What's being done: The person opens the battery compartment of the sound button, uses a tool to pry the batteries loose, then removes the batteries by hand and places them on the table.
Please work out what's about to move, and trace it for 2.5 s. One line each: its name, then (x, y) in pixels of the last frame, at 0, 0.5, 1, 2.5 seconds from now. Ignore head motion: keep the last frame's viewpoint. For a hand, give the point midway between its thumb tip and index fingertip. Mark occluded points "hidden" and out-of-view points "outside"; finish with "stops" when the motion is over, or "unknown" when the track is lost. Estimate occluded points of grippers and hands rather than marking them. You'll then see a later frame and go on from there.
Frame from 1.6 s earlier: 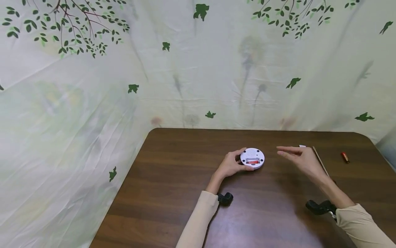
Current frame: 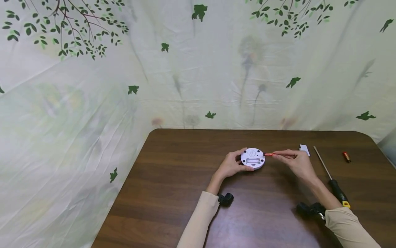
red battery: (269, 155) (305, 145) (360, 148) (356, 157)
right hand: (268, 155) (306, 147) (360, 146) unknown

